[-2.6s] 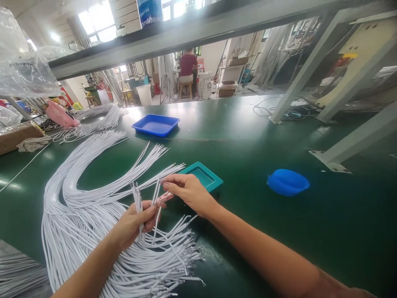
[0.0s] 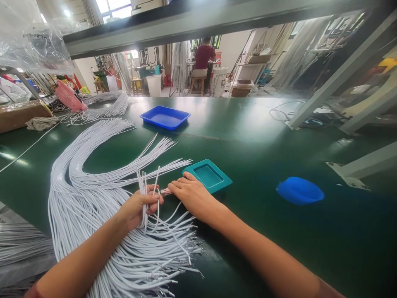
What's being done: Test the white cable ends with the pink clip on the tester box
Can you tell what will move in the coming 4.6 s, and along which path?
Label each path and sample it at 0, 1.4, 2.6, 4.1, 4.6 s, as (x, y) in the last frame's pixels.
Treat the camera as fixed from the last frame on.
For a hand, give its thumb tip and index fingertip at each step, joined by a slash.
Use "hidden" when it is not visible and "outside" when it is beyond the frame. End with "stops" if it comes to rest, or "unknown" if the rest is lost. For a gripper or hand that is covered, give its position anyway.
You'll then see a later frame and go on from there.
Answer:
left hand: (161, 197)/(159, 189) (157, 194)/(159, 187) (162, 196)/(163, 201) (160, 198)/(160, 189) (161, 199)/(159, 193)
right hand: (176, 192)/(173, 192) (184, 171)/(181, 165) (166, 189)/(163, 194) (176, 191)/(174, 193) (171, 190)/(175, 194)

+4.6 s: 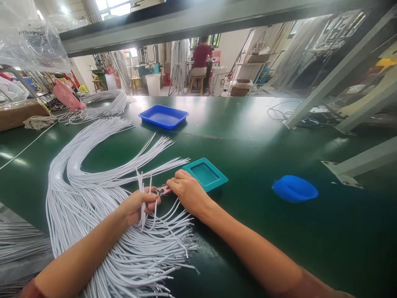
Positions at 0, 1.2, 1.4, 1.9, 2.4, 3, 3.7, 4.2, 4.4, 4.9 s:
left hand: (159, 197)/(156, 191) (161, 200)/(166, 197) (165, 198)/(170, 203) (162, 199)/(161, 195) (159, 195)/(159, 200) (159, 195)/(160, 197) (158, 194)/(160, 191) (156, 198)/(155, 189) stops
right hand: (169, 188)/(172, 192) (171, 178)/(166, 175) (166, 185)/(165, 188) (163, 189)/(164, 191) (162, 200)/(158, 172) (161, 185)/(157, 188) (165, 187)/(162, 191) (169, 190)/(171, 194) (168, 189)/(172, 193) (178, 174)/(173, 161)

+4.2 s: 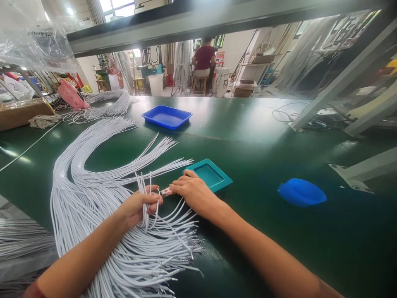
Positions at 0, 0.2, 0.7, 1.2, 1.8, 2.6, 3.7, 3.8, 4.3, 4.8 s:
left hand: (160, 198)/(158, 189) (161, 200)/(159, 191) (162, 200)/(160, 191) (160, 194)/(164, 190) (167, 198)/(168, 196) (164, 200)/(163, 204) (160, 195)/(160, 185) (159, 197)/(159, 187) (163, 199)/(160, 191) (159, 198)/(158, 190)
right hand: (173, 191)/(174, 195) (172, 190)/(175, 194) (182, 175)/(178, 161) (183, 171)/(178, 166) (168, 190)/(170, 193) (165, 196)/(164, 196) (173, 191)/(170, 187) (177, 191)/(173, 191) (173, 190)/(176, 193) (185, 174)/(183, 162)

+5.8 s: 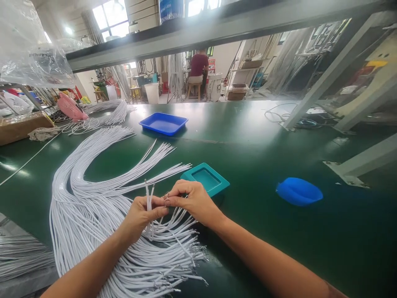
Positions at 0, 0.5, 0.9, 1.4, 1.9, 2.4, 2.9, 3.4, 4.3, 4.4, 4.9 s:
small bunch of white cables: (150, 206) (147, 207) (143, 206) (144, 206) (144, 204) (144, 205) (147, 203) (145, 204) (155, 212) (156, 214) (151, 203)
left hand: (167, 210)/(168, 206) (163, 207)/(164, 209) (163, 209)/(162, 212) (162, 204)/(161, 208) (161, 203)/(162, 193) (160, 207)/(158, 197) (164, 208)/(163, 203) (162, 206)/(159, 199) (172, 229)/(175, 231) (174, 231)/(171, 232) (165, 211)/(162, 210)
right hand: (165, 201)/(166, 202) (165, 201)/(164, 202) (165, 207)/(160, 200) (164, 195)/(160, 198) (164, 199)/(166, 205) (176, 196)/(171, 195) (175, 196)/(174, 199) (179, 183)/(175, 170) (164, 198)/(163, 214) (162, 212)/(161, 214) (165, 201)/(164, 201)

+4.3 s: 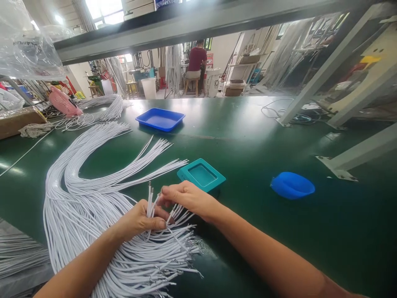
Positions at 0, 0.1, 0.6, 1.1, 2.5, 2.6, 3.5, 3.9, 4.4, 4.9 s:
small bunch of white cables: (151, 208) (152, 210) (147, 199) (145, 199) (142, 199) (140, 198) (144, 198) (140, 200) (154, 204) (151, 200)
left hand: (168, 224)/(171, 226) (170, 226)/(167, 227) (162, 207)/(158, 206) (157, 202)/(158, 204) (157, 200)/(158, 190) (156, 200)/(156, 191) (159, 201)/(157, 195) (155, 200)/(156, 194) (170, 210)/(167, 216) (159, 201)/(160, 197)
right hand: (160, 194)/(159, 210) (158, 208)/(157, 210) (161, 197)/(160, 197) (159, 203)/(154, 181) (165, 194)/(163, 193) (172, 194)/(167, 192) (172, 184)/(168, 170) (178, 174)/(175, 162) (163, 192)/(160, 193) (161, 192)/(163, 195)

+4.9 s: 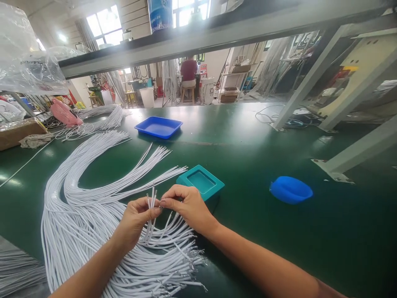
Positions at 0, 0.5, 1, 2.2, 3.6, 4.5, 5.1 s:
small bunch of white cables: (151, 209) (141, 208) (142, 210) (143, 209) (145, 211) (140, 212) (154, 216)
left hand: (160, 210)/(160, 206) (155, 204)/(156, 210) (159, 209)/(161, 212) (158, 208)/(158, 200) (161, 212)/(158, 206) (155, 208)/(156, 201) (167, 220)/(164, 238)
right hand: (161, 201)/(163, 204) (159, 211)/(155, 188) (159, 202)/(159, 202) (163, 202)/(162, 208) (172, 200)/(170, 202) (178, 183)/(173, 170) (158, 211)/(158, 212)

